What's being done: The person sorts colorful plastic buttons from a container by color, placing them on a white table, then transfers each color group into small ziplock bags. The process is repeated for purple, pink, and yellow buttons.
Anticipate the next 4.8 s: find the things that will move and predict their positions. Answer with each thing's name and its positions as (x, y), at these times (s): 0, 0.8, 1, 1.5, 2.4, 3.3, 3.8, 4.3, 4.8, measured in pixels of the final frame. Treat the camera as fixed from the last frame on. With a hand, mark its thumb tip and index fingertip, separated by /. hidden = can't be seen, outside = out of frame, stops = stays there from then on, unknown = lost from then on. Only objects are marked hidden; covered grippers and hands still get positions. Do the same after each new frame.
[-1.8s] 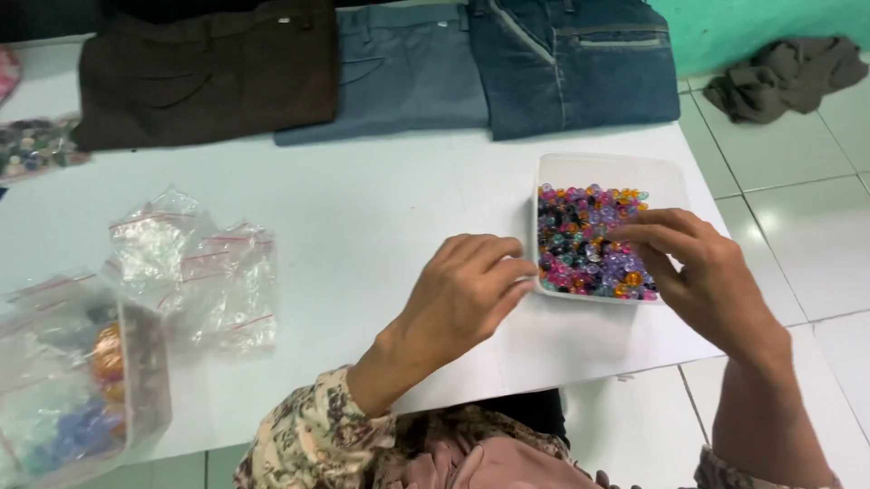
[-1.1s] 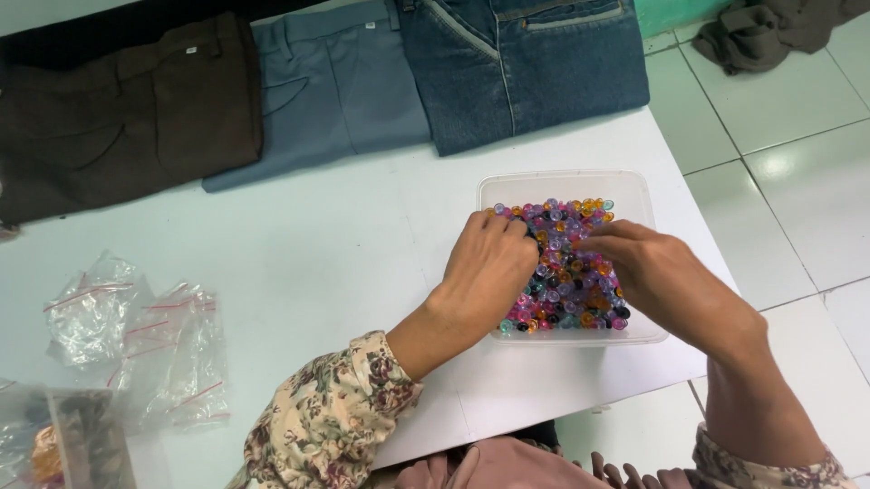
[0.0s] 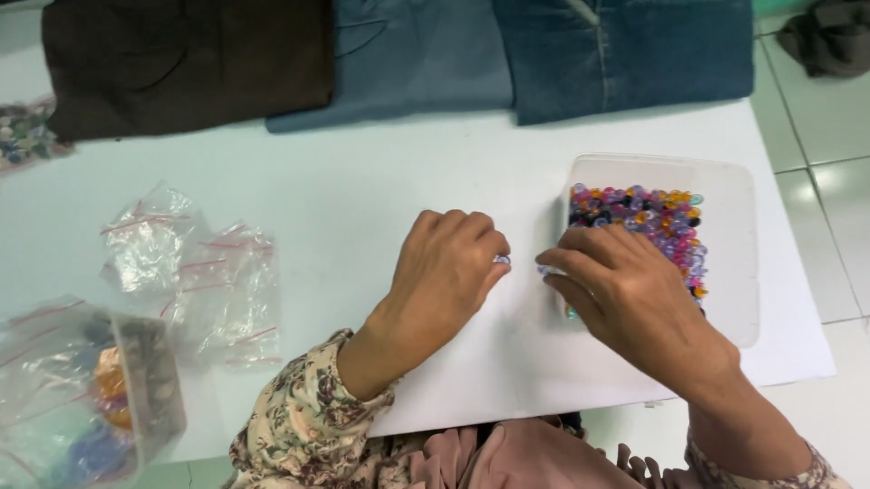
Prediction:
translucent purple button: (500, 259) (431, 262) (419, 263) stops
translucent purple button: (546, 270) (450, 263) (434, 262) stops
translucent purple button: hidden hidden hidden hidden hidden hidden hidden (502, 315) (433, 317)
left hand: (503, 268)/(500, 255) (484, 245)/(480, 230) (566, 239)/(574, 245) (603, 244)/(606, 260) (421, 299)/(421, 284) (583, 233)/(593, 249) (592, 219)/(598, 235) (435, 313)/(417, 309) (424, 326)/(413, 303)
right hand: (554, 279)/(547, 261) (532, 282)/(523, 265) (655, 258)/(651, 235) (656, 260)/(638, 240) (448, 293)/(434, 287) (658, 219)/(646, 199) (642, 232)/(638, 237) (512, 326)/(510, 302) (452, 322)/(445, 307)

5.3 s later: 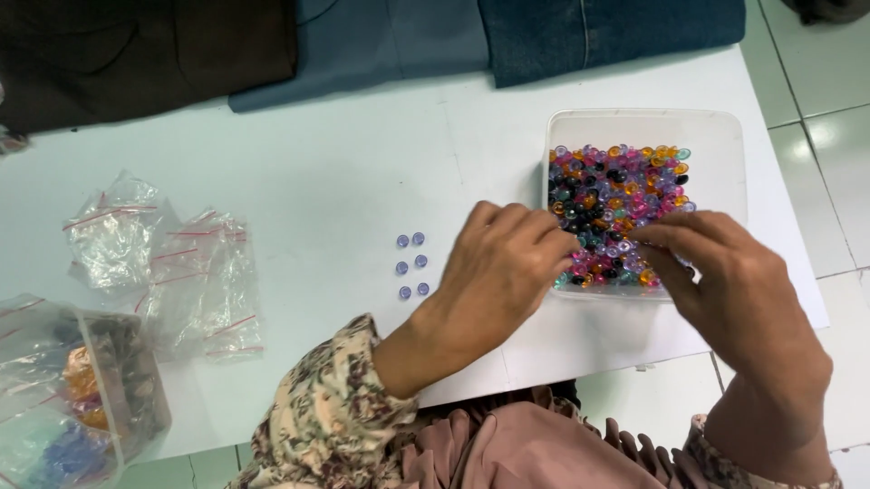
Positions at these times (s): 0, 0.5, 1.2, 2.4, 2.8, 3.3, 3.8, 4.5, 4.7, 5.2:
translucent purple button: hidden hidden (553, 209) (421, 291) stops
left hand: (567, 259)/(570, 247) (593, 230)/(600, 247) (527, 211)/(529, 205) (580, 241)/(588, 257) (598, 234)/(598, 246) (606, 229)/(598, 249) (564, 209)/(563, 223) (404, 317)/(399, 309) (389, 315)/(385, 304) (216, 344)/(208, 338)
right hand: (641, 257)/(636, 228) (650, 253)/(657, 258) (557, 219)/(555, 196) (634, 268)/(631, 250) (637, 259)/(643, 260) (649, 253)/(653, 265) (617, 231)/(618, 212) (426, 316)/(420, 307) (431, 310)/(421, 299) (294, 301)/(290, 299)

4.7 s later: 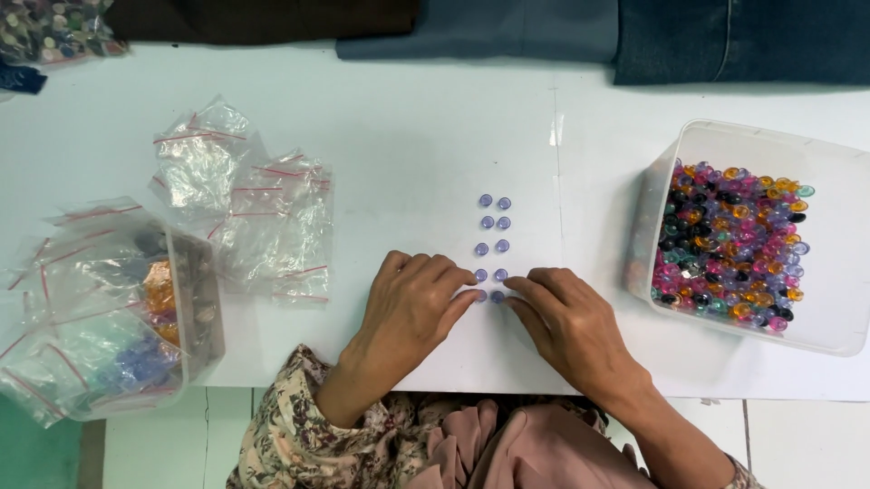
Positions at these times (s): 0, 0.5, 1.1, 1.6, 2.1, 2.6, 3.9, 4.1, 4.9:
clear ziplock bag with red seal: hidden (261, 206) (248, 215) (331, 254) (483, 207) (475, 207) (446, 199) (446, 202) (452, 211)
translucent purple button: (485, 201) (485, 201) (485, 201) hidden hidden hidden hidden (499, 185) hidden
translucent purple button: (504, 204) (504, 204) (504, 204) hidden hidden hidden hidden (508, 185) hidden
left hand: (476, 294)/(472, 282) (303, 287)/(295, 279) (290, 307)/(283, 295) (356, 259)/(339, 229) (483, 205)/(477, 198) (484, 208)/(473, 202) (468, 224)/(464, 173) (471, 227)/(466, 175) (478, 238)/(477, 185)
right hand: (515, 297)/(509, 284) (384, 260)/(380, 257) (285, 220)/(285, 211) (384, 236)/(371, 231) (498, 218)/(498, 207) (483, 227)/(481, 215) (502, 206)/(499, 194) (506, 191)/(502, 175) (506, 203)/(498, 185)

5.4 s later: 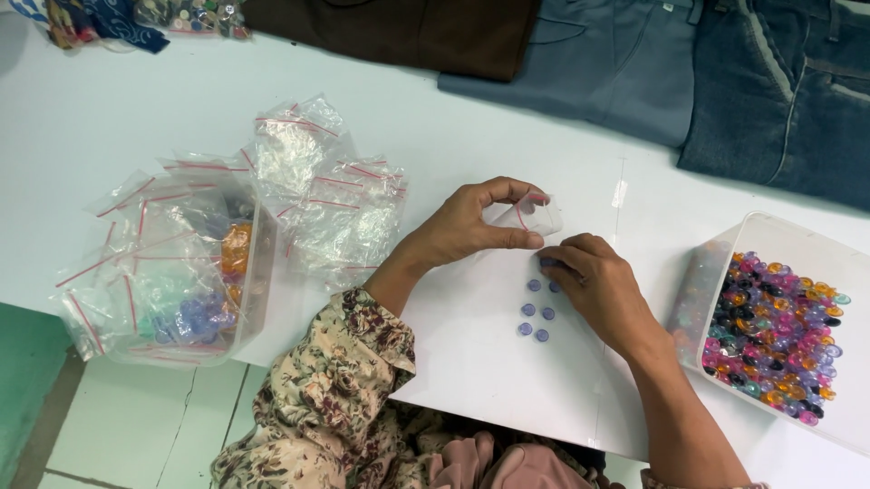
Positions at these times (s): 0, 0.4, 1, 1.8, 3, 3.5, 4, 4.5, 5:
clear ziplock bag with red seal: (526, 216) (529, 235) (526, 221) (530, 235) (527, 210) (535, 239) (529, 223) (522, 197) (539, 247)
translucent purple button: (545, 262) (580, 235) hidden hidden hidden hidden hidden hidden hidden
translucent purple button: (553, 265) (587, 237) hidden hidden hidden hidden hidden hidden hidden
translucent purple button: (534, 285) (534, 285) (534, 285) (578, 244) hidden hidden hidden hidden hidden
translucent purple button: (555, 287) (555, 287) (555, 287) (586, 247) hidden hidden hidden hidden hidden
translucent purple button: (527, 310) (527, 310) (527, 310) (527, 310) (530, 308) (571, 247) hidden hidden hidden
translucent purple button: (548, 314) (548, 314) (548, 314) (548, 314) (540, 308) (579, 248) hidden hidden hidden
translucent purple button: (525, 329) (525, 329) (525, 329) (525, 329) (525, 329) (525, 329) (525, 329) (528, 336) (586, 258)
translucent purple button: (541, 336) (541, 336) (541, 336) (541, 336) (541, 336) (541, 336) (541, 336) (536, 339) (592, 261)
left hand: (542, 248)/(545, 200) (545, 265)/(548, 217) (539, 253)/(541, 203) (544, 266)/(546, 216) (538, 242)/(539, 191) (550, 273)/(552, 223) (546, 254)/(548, 207) (538, 230)/(539, 181) (557, 276)/(561, 233)
right hand: (553, 270)/(546, 254) (581, 240)/(583, 221) (580, 243)/(579, 226) (577, 252)/(577, 233) (540, 317)/(528, 303) (571, 253)/(573, 234) (581, 256)/(579, 241) (532, 349)/(522, 337) (581, 267)/(584, 249)

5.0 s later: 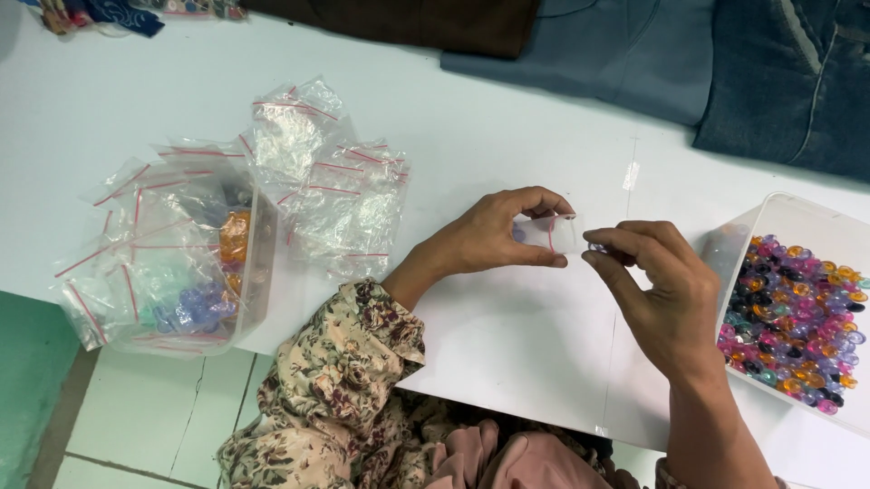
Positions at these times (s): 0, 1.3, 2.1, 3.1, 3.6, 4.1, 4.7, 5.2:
clear ziplock bag with red seal: (545, 235) (575, 213) (595, 196) (600, 211) (599, 209) (605, 215) (593, 225) (580, 224)
left hand: (564, 265)/(568, 220) (550, 203)/(580, 198) (574, 256)/(567, 245) (569, 223)/(569, 218) (577, 230)/(574, 224) (576, 237)/(574, 225) (578, 234)/(574, 230) (573, 220)/(575, 212)
right hand: (589, 255)/(592, 237) (581, 237)/(588, 230) (595, 228)/(599, 229) (580, 230)/(584, 230) (592, 222)/(591, 227) (610, 215)/(612, 222) (595, 220)/(598, 227) (581, 230)/(585, 225)

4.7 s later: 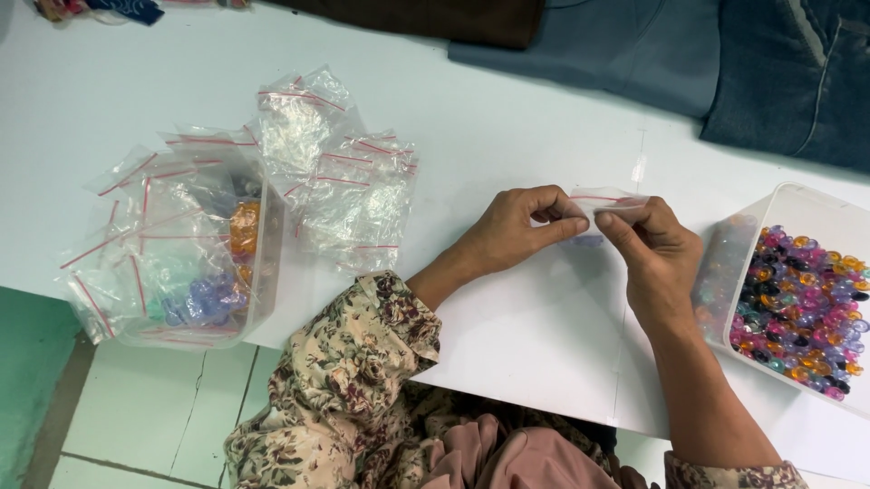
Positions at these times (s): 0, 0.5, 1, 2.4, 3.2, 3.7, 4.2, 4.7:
clear ziplock bag with red seal: (598, 217) (585, 216) (568, 207) (227, 226) (224, 204) stops
plastic tub of mixed buttons: (797, 299) (797, 299) (797, 299) (797, 299) (797, 299) (797, 299) (819, 325) (776, 306)
left hand: (584, 226)/(580, 222) (580, 211)/(582, 204) (573, 202)/(575, 193) (235, 285)/(143, 259) (239, 287)/(142, 254) (565, 336)/(582, 307) (607, 359)/(620, 337) (722, 344)/(732, 321)
right hand: (601, 212)/(604, 219) (587, 222)/(590, 217) (558, 228)/(560, 221) (229, 225)/(222, 187) (343, 215)/(330, 195) (749, 309)/(741, 287) (703, 378)/(710, 359) (805, 395)/(823, 326)

